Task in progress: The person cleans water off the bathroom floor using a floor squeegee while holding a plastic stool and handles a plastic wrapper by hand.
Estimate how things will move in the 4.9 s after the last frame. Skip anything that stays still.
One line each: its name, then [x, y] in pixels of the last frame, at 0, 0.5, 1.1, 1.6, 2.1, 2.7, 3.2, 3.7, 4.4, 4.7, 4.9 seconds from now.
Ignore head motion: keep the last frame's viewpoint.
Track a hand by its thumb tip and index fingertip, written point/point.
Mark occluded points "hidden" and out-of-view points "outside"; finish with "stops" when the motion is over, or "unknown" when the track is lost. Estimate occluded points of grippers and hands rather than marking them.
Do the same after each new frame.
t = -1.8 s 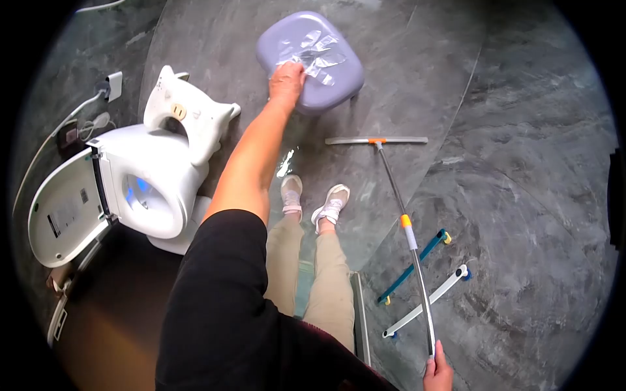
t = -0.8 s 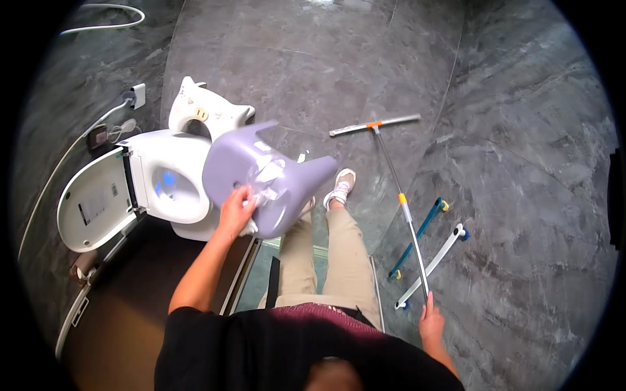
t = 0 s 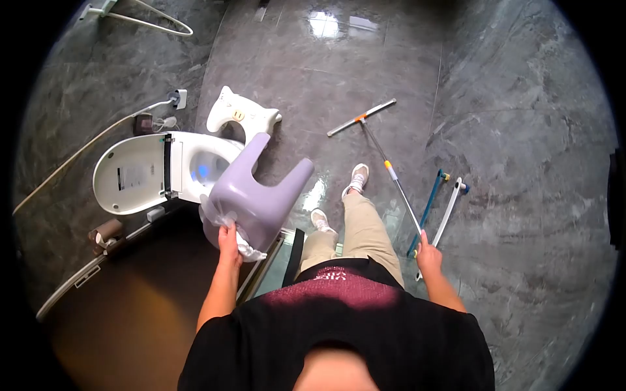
purple plastic stool: [249, 200] [207, 246] [190, 270] [216, 289] [212, 293] [205, 285] [188, 266] [191, 273] [182, 189] [180, 121] [217, 121]
long-handled floor squeegee: [388, 166] [350, 176] [301, 210] [321, 159] [318, 173] [332, 107] [350, 56] [404, 75] [473, 157] [499, 204] [500, 180]
clear plastic wrapper: [221, 215] [179, 267] [177, 323] [211, 344] [217, 343] [210, 342] [195, 343] [189, 348] [130, 259] [107, 196] [122, 213]
crumpled white tissue: [249, 251] [210, 291] [233, 337] [269, 349] [271, 345] [264, 347] [263, 350] [264, 357] [224, 312] [192, 273] [230, 285]
left hand: [232, 222]/[234, 218] [184, 266]/[190, 266] [188, 327]/[191, 312] [224, 347]/[227, 338] [228, 341]/[231, 338] [221, 341]/[226, 335] [203, 347]/[203, 329] [200, 350]/[198, 325] [177, 279]/[174, 261] [130, 199]/[132, 195] [147, 212]/[148, 205]
right hand: [420, 247]/[424, 232] [441, 219]/[450, 214] [359, 181]/[361, 179] [386, 108]/[383, 102] [384, 121]/[383, 115] [395, 41]/[393, 30] outside [471, 24]/[472, 13] [497, 253]/[498, 252] [497, 247]/[499, 252] [489, 179]/[489, 182]

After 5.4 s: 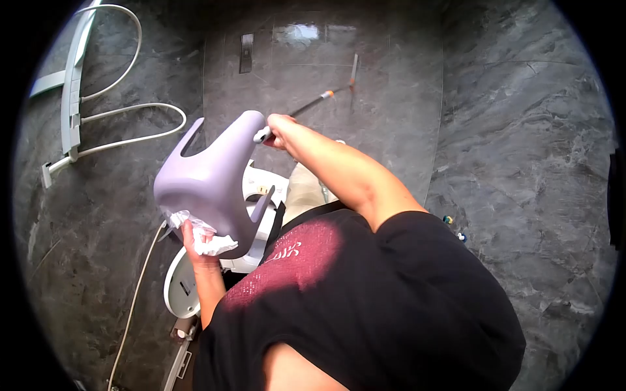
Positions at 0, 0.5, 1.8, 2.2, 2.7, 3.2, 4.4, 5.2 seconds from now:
purple plastic stool: [210, 186] [183, 155] [180, 102] [178, 100] [171, 115] [169, 169] [160, 122] [181, 132]
long-handled floor squeegee: [329, 94] [407, 81] [411, 36] [304, 34] outside [239, 45] [208, 5] [220, 27]
clear plastic wrapper: [179, 220] [161, 182] [141, 130] [142, 130] [144, 146] [152, 197] [141, 154] [165, 165]
crumpled white tissue: [216, 244] [186, 205] [172, 155] [174, 148] [175, 157] [181, 204] [161, 138] [190, 142]
left hand: [184, 221]/[190, 223] [164, 181]/[165, 183] [153, 128]/[156, 128] [151, 127]/[157, 127] [154, 139]/[159, 140] [161, 193]/[163, 191] [147, 143]/[152, 144] [172, 151]/[178, 154]
right hand: [275, 123]/[273, 122] [396, 127]/[402, 127] [381, 40]/[380, 43] [274, 77]/[275, 92] [339, 21]/[345, 22] [237, 89]/[252, 81] [216, 25]/[222, 19] [241, 55]/[243, 44]

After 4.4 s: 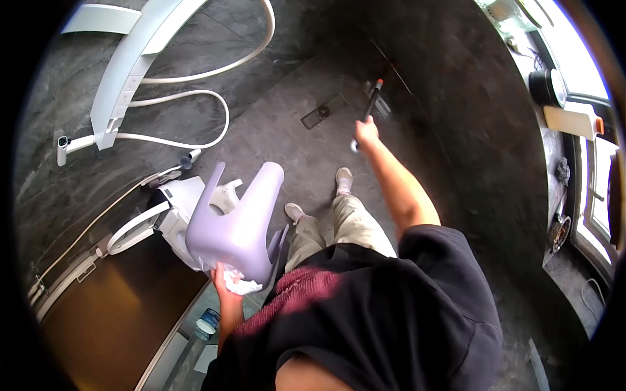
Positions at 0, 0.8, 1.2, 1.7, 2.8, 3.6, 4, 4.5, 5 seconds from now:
purple plastic stool: [234, 229] [248, 254] [259, 275] [282, 318] [359, 331] [342, 332] [344, 317] [350, 308] [358, 306]
long-handled floor squeegee: [379, 85] [355, 100] [349, 128] [343, 152] [266, 293] [303, 180] [309, 207] [320, 140] [328, 144]
clear plastic wrapper: [208, 264] [227, 283] [239, 302] [272, 340] [364, 354] [343, 351] [347, 341] [351, 338] [357, 334]
crumpled white tissue: [244, 285] [265, 303] [275, 318] [306, 346] [394, 349] [372, 343] [378, 332] [388, 327] [394, 319]
left hand: [219, 262]/[220, 255] [242, 286]/[240, 279] [251, 303]/[250, 298] [284, 338]/[285, 338] [370, 351]/[370, 350] [353, 344]/[355, 346] [354, 335]/[355, 336] [357, 332]/[361, 332] [365, 325]/[369, 326]
right hand: [356, 127]/[367, 118] [336, 161]/[347, 146] [367, 173]/[367, 167] [361, 190]/[361, 185] [297, 276]/[290, 273] [345, 129]/[336, 119] [367, 154]/[363, 149] [363, 69]/[360, 63] [394, 79]/[393, 68]

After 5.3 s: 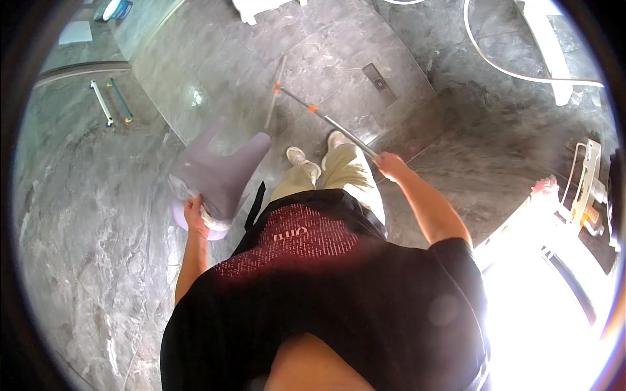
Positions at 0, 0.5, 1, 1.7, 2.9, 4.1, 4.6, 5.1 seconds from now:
purple plastic stool: [215, 179] [213, 194] [242, 167] [197, 117] [172, 35] [168, 30] [147, 48] [127, 58]
long-handled floor squeegee: [314, 109] [372, 117] [425, 93] [385, 78] [369, 28] [327, 23] outside outside
clear plastic wrapper: [183, 189] [188, 210] [213, 195] [158, 121] [143, 27] [139, 30] [126, 45] [113, 52]
crumpled white tissue: [216, 223] [229, 245] [256, 227] [181, 160] [152, 49] [137, 52] [128, 64] [117, 64]
left hand: [199, 197]/[198, 196] [205, 215]/[204, 220] [229, 193]/[230, 195] [171, 125]/[171, 130] [151, 29]/[148, 34] [141, 34]/[138, 37] [129, 49]/[126, 53] [117, 52]/[115, 56]
right hand: [374, 164]/[380, 165] [444, 156]/[442, 151] [487, 137]/[493, 139] [402, 148]/[401, 155] [357, 52]/[361, 53] [322, 43]/[326, 45] [273, 9]/[277, 12] outside

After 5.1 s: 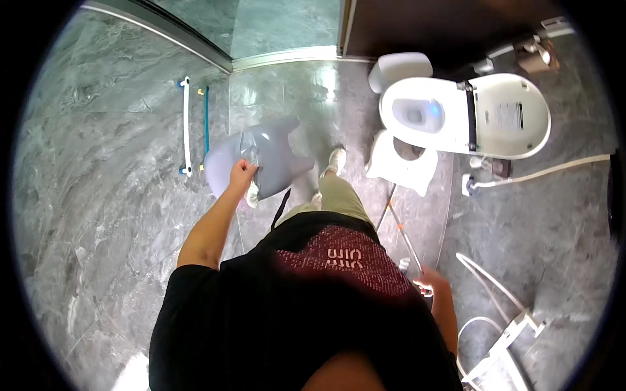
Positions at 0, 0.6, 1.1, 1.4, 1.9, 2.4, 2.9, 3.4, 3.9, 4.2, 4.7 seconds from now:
purple plastic stool: [256, 160] [263, 134] [272, 135] stops
long-handled floor squeegee: [401, 228] [383, 186] [358, 176] [354, 176] [362, 184] hidden hidden hidden [358, 237] [314, 185] [269, 85]
clear plastic wrapper: [249, 153] [271, 116] [282, 118] [281, 119] [261, 130] [224, 165] [225, 117] [230, 122] [213, 139] [204, 132] [196, 105]
crumpled white tissue: [251, 195] [269, 145] [280, 143] [275, 143] [269, 148] [235, 193] [227, 149] [230, 147] [212, 169] [204, 157] [200, 129]
left hand: [257, 166]/[251, 170] [272, 126]/[266, 129] [279, 131]/[275, 130] [278, 130]/[274, 130] [268, 141]/[264, 141] [234, 170]/[229, 173] [227, 127]/[222, 130] [232, 128]/[226, 130] [215, 147]/[211, 148] [205, 134]/[205, 135] [192, 103]/[194, 101]
right hand: [414, 281]/[417, 270] [410, 219]/[411, 211] [356, 157]/[360, 151] [343, 145]/[347, 140] [390, 177]/[396, 171] [408, 186]/[412, 181] [409, 214]/[411, 211] [389, 242]/[395, 241] [374, 239]/[376, 237] [340, 199]/[343, 198] [319, 104]/[321, 97]

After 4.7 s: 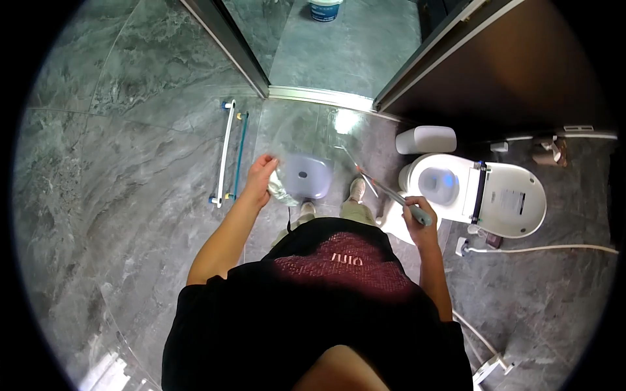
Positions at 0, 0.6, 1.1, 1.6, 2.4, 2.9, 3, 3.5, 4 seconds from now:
long-handled floor squeegee: [364, 174] [418, 121] [404, 123] [393, 136] [220, 292] [247, 360] [250, 369] outside outside
clear plastic wrapper: [279, 163] [306, 147] [290, 164] [295, 184] [255, 301] [260, 337] [260, 343] [242, 343] hidden
crumpled white tissue: [281, 192] [320, 180] [312, 192] [315, 207] [277, 316] [280, 347] [278, 353] [270, 387] outside
left hand: [275, 160]/[277, 158] [307, 153]/[304, 153] [293, 171]/[293, 171] [298, 188]/[297, 188] [259, 303]/[247, 297] [259, 338]/[251, 337] [258, 347]/[251, 347] [248, 386]/[248, 383] outside
right hand: [406, 209]/[409, 204] [436, 153]/[438, 147] [428, 139]/[427, 136] [418, 141]/[417, 138] [255, 289]/[247, 291] [260, 344]/[240, 342] [267, 345]/[255, 338] [242, 340]/[243, 338] [261, 332]/[264, 328]

